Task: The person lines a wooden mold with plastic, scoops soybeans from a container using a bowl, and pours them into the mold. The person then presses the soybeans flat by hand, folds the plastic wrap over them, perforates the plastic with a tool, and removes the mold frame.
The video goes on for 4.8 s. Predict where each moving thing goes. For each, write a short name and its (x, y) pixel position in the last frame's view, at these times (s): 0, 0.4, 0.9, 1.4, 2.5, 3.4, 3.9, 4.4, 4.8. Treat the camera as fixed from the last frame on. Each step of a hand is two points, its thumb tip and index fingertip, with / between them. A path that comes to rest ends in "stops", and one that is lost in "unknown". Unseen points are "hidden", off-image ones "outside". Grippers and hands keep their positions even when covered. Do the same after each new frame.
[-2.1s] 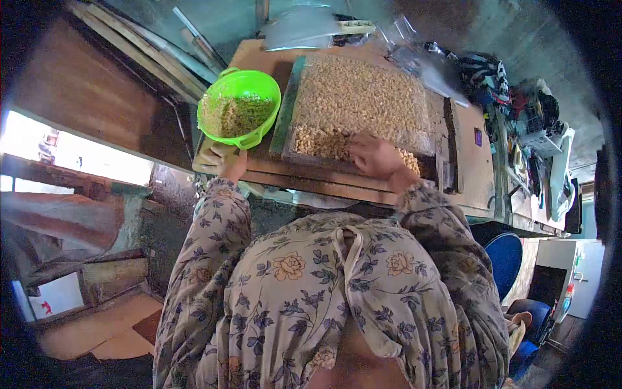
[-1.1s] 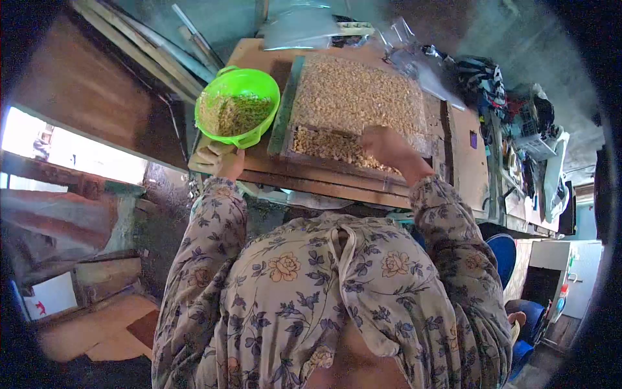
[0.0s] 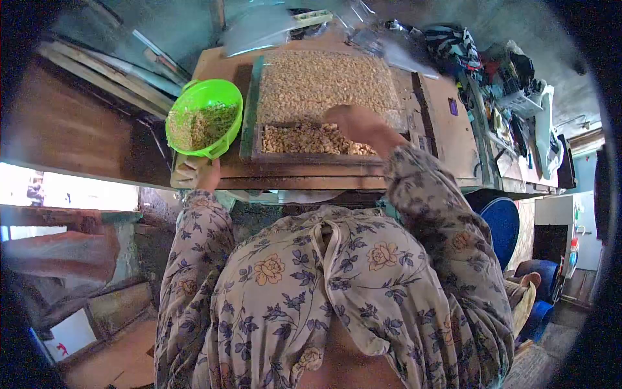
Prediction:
green plastic colander: (204, 119) (204, 119) (204, 119) (204, 119) (204, 119) (204, 119) (192, 118) (306, 87) (355, 101)
left hand: (217, 154)/(208, 155) (218, 154)/(209, 156) (217, 154)/(207, 152) (218, 153)/(208, 154) (215, 155)/(207, 152) (176, 160)/(171, 161) (180, 147)/(185, 142) (263, 92)/(268, 93) (324, 86)/(322, 83)
right hand: (333, 124)/(325, 118) (362, 133)/(354, 134) (312, 154)/(297, 144) (371, 152)/(365, 146) (380, 138)/(367, 134) (398, 142)/(396, 134) (420, 153)/(425, 144) (403, 98)/(404, 85) (353, 122)/(352, 120)

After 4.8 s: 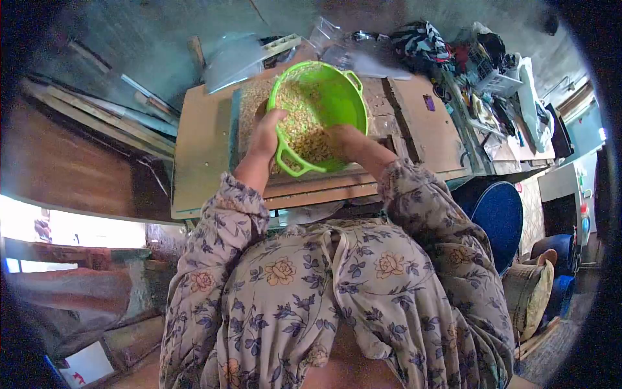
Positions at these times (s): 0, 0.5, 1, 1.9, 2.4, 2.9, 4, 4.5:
green plastic colander: (318, 117) (330, 121) (317, 124) (327, 135) (305, 130) (304, 132) (191, 110) (194, 109)
flat wooden stick: hidden hidden hidden hidden hidden hidden (404, 143) (409, 159)
left hand: (283, 109)/(285, 106) (305, 112)/(299, 116) (289, 116)/(288, 116) (297, 129)/(302, 131) (271, 128)/(274, 126) (268, 129)/(275, 127) (178, 114)/(189, 112) (261, 138)/(253, 118)
right hand: (326, 137)/(326, 135) (335, 106)/(317, 109) (400, 104)/(391, 106) (351, 117)/(346, 113) (385, 147)/(388, 145) (383, 150)/(384, 148) (409, 175)/(414, 174) (417, 186)/(416, 182)

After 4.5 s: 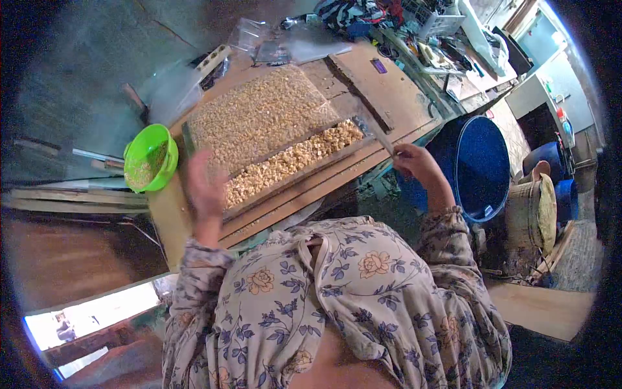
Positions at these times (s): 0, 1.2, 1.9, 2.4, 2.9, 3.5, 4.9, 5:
flat wooden stick: (379, 134) (274, 188) (278, 184) (368, 112) (356, 99) stops
left hand: (223, 169)/(208, 152) (216, 198)/(208, 196) (224, 198)/(216, 194) (241, 199)/(216, 186) (246, 194)/(225, 182) (247, 194)/(225, 182) (220, 194)/(220, 192) (220, 191)/(220, 191)
right hand: (396, 157)/(394, 153) (288, 215)/(287, 207) (291, 221)/(291, 215) (384, 122)/(383, 117) (368, 148)/(353, 126) (365, 142)/(353, 120) (352, 128)/(352, 124) (352, 125)/(350, 120)

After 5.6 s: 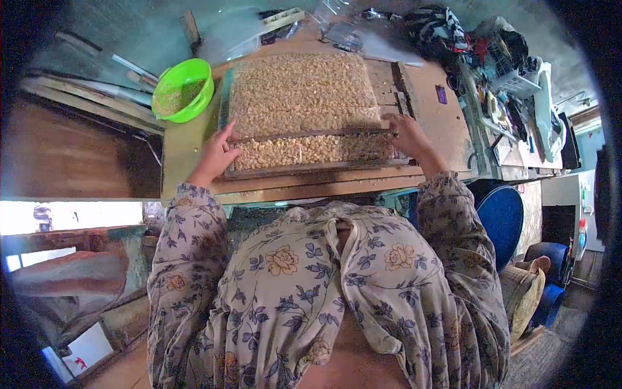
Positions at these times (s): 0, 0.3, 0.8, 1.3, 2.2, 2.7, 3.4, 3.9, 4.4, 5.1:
small curved perforating tool: (470, 161) (470, 161) (470, 161) (470, 161) (470, 161) (473, 158) (436, 132) (326, 150) (299, 151) (271, 151)
left hand: (238, 151)/(235, 122) (237, 152)/(237, 148) (279, 154)/(288, 142) (260, 156)/(271, 152) (326, 157)/(332, 134) (325, 157)/(330, 136) (309, 171)/(308, 140) (288, 180)/(290, 147) (268, 184)/(264, 150) (247, 190)/(235, 160)
right hand: (389, 140)/(384, 117) (395, 143)/(394, 137) (389, 145)/(387, 137) (387, 153)/(381, 145) (399, 165)/(392, 158) (466, 159)/(473, 163) (442, 144)/(438, 144) (339, 160)/(334, 150) (316, 161)/(310, 149) (289, 161)/(279, 152)

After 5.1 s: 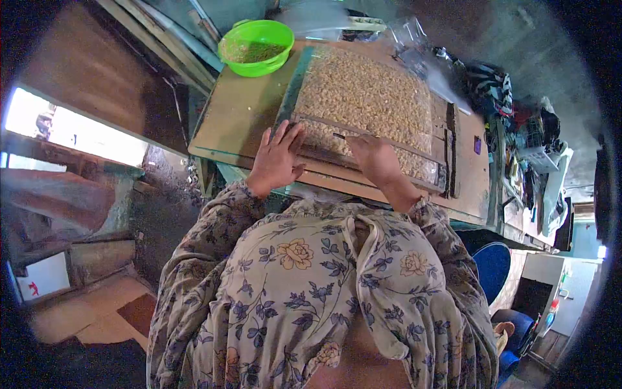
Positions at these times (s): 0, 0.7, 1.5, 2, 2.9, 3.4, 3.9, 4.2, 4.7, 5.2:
rectangular wooden mold frame: (365, 154) (365, 154) (365, 154) (365, 154) (365, 154) (365, 154) (365, 154) (365, 154) (346, 156) (357, 154)
small curved perforating tool: (342, 137) (316, 128) (421, 124) (449, 185) (434, 181) (419, 173) (491, 218) (491, 211) (495, 194) (488, 211)
left hand: (300, 165)/(302, 131) (295, 166)/(296, 131) (338, 155)/(341, 124) (412, 185)/(428, 165) (389, 179)/(405, 151) (380, 173)/(398, 146) (408, 193)/(427, 169) (417, 194)/(436, 171) (293, 124)/(278, 110) (294, 119)/(283, 123)
right hand: (356, 152)/(350, 141) (335, 139)/(329, 130) (420, 140)/(422, 130) (447, 195)/(449, 187) (435, 196)/(435, 187) (422, 187)/(422, 177) (484, 220)/(487, 221) (484, 212)/(486, 213) (489, 195)/(491, 196) (442, 169)/(444, 171)

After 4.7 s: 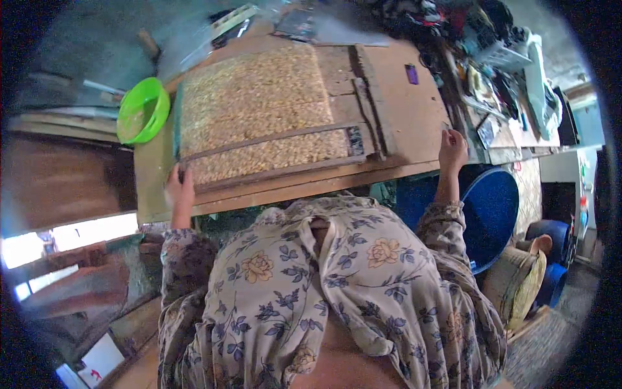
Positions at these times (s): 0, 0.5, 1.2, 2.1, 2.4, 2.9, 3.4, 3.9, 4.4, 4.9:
rectangular wooden mold frame: (272, 156) (273, 153) (286, 191) (285, 178) (290, 173) (293, 171) (295, 172) (292, 174) (353, 132) (414, 57)
small curved perforating tool: (448, 127) (445, 153) (445, 153) (445, 153) (445, 153) (445, 153) (445, 153) (445, 153) hidden hidden
left hand: (185, 169)/(173, 162) (183, 165)/(184, 169) (199, 210)/(187, 201) (195, 199)/(184, 190) (193, 176)/(191, 174) (188, 175)/(189, 178) (183, 176)/(186, 179) (184, 153)/(182, 148) (179, 155)/(177, 145) (178, 159)/(174, 148)
right hand: (443, 130)/(447, 130) (345, 136)/(356, 134) (360, 183)/(376, 174) (354, 170)/(371, 166) (353, 170)/(370, 165) (352, 168)/(365, 165) (352, 169)/(369, 167) (353, 170)/(370, 164) (437, 179)/(439, 178) (438, 114)/(436, 124)

